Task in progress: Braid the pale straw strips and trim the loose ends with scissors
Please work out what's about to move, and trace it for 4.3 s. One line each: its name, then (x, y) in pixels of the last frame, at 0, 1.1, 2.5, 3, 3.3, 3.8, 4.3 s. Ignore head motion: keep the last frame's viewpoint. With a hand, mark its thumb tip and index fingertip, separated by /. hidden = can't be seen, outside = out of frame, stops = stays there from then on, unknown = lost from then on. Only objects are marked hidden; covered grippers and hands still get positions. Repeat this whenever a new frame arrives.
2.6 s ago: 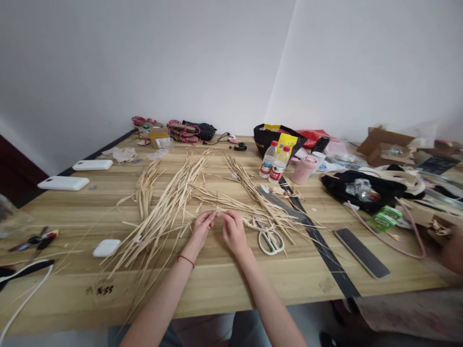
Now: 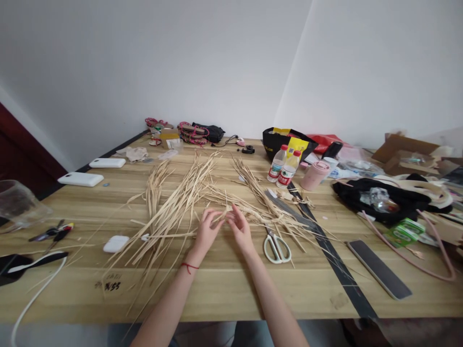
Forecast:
left hand: (224, 221)/(223, 214) (219, 219)/(220, 218) (213, 213)/(223, 217) (224, 221)/(222, 219) (225, 221)/(224, 221) (229, 225)/(228, 228) (229, 223)/(229, 227)
right hand: (230, 220)/(234, 205) (229, 222)/(233, 208) (228, 226)/(232, 214) (227, 225)/(231, 215) (228, 224)/(231, 215) (235, 229)/(235, 214) (279, 262)/(274, 250)

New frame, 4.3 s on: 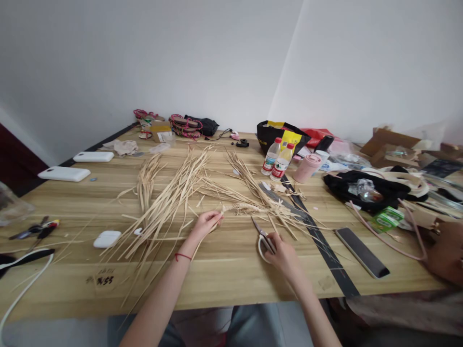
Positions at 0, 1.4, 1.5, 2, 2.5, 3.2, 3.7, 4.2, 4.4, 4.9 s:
white-handled scissors: (263, 239) (244, 242) (244, 241) (242, 238) (240, 240) (259, 237) stops
long pale straw strip: hidden hidden hidden hidden hidden hidden hidden hidden (170, 200) (176, 171)
left hand: (223, 216)/(223, 219) (222, 218)/(225, 216) (222, 219)/(225, 216) (224, 219)/(225, 220) (222, 217)/(222, 217) (219, 214)/(220, 220) (218, 211)/(216, 213) (169, 183)/(160, 179) (180, 210)/(173, 213) (184, 184)/(183, 185)
right hand: (271, 251)/(267, 240) (252, 241)/(239, 243) (251, 239)/(238, 241) (245, 238)/(236, 237) (238, 248)/(236, 236) (234, 225)/(233, 220) (232, 211)/(231, 212) (229, 214)/(227, 215) stops

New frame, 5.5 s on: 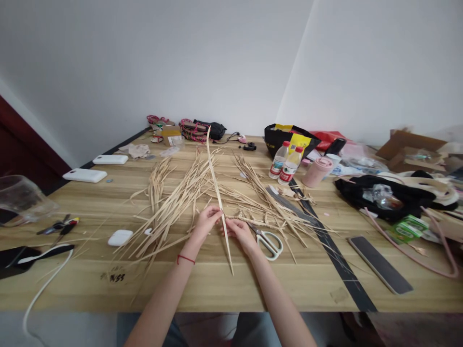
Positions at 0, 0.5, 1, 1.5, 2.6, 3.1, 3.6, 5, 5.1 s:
white-handled scissors: (266, 242) (266, 242) (266, 242) (261, 237) (252, 238) (243, 236) stops
long pale straw strip: (218, 196) (179, 199) (188, 198) (189, 197) (185, 191) (179, 187) (175, 184) (180, 185) (181, 185)
left hand: (224, 212)/(221, 212) (197, 204)/(194, 205) (216, 212)/(215, 212) stops
right hand: (228, 222)/(222, 226) (231, 224)/(227, 226) (230, 224)/(226, 224) (260, 241)/(258, 236) (250, 247)/(255, 232) (241, 244)/(247, 231) (241, 246)/(246, 233) (238, 248)/(244, 234) (238, 248)/(244, 234)

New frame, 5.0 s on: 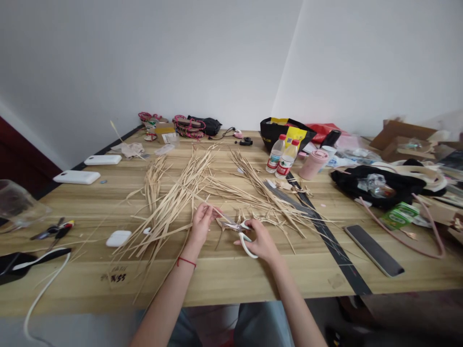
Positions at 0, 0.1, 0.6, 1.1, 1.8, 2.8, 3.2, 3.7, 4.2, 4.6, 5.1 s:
long pale straw strip: (177, 183) (177, 183) (171, 182) (174, 184) (173, 183) (173, 175) (176, 179) stops
left hand: (213, 208)/(213, 209) (213, 208)/(213, 209) (214, 208)/(214, 209) (214, 209)/(214, 211) (216, 210)/(216, 211) (225, 214)/(225, 216) (220, 212)/(220, 212) stops
right hand: (238, 243)/(244, 228) (238, 243)/(244, 229) (240, 241)/(246, 230) (242, 240)/(248, 232) (243, 239)/(250, 235) (246, 235)/(253, 230) (242, 241)/(249, 233) stops

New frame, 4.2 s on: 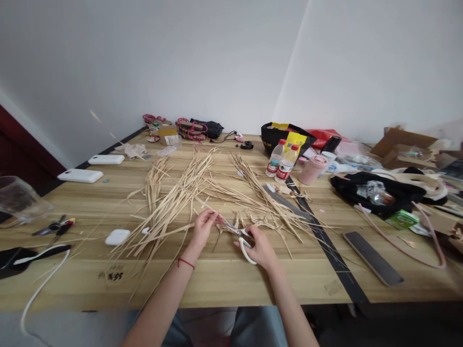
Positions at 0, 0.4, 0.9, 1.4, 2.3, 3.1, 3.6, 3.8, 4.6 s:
long pale straw strip: (171, 181) (175, 180) (174, 181) (172, 182) (174, 179) (182, 179) stops

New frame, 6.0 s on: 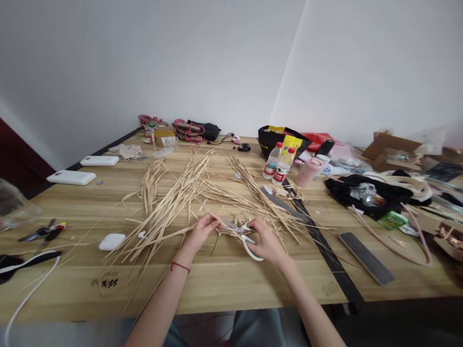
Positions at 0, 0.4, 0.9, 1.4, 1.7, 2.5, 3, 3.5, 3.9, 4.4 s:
long pale straw strip: (181, 187) (183, 189) (185, 191) (187, 194) (187, 195) (172, 188) (169, 196) (171, 195) (177, 193) (169, 193)
left hand: (220, 221)/(219, 221) (222, 223)/(221, 222) (222, 222)/(222, 222) (229, 231)/(229, 229) (221, 223)/(223, 223) (219, 218)/(220, 223) (219, 217)/(221, 222) (219, 217)/(220, 222) (220, 219)/(222, 223) (221, 220)/(222, 226)

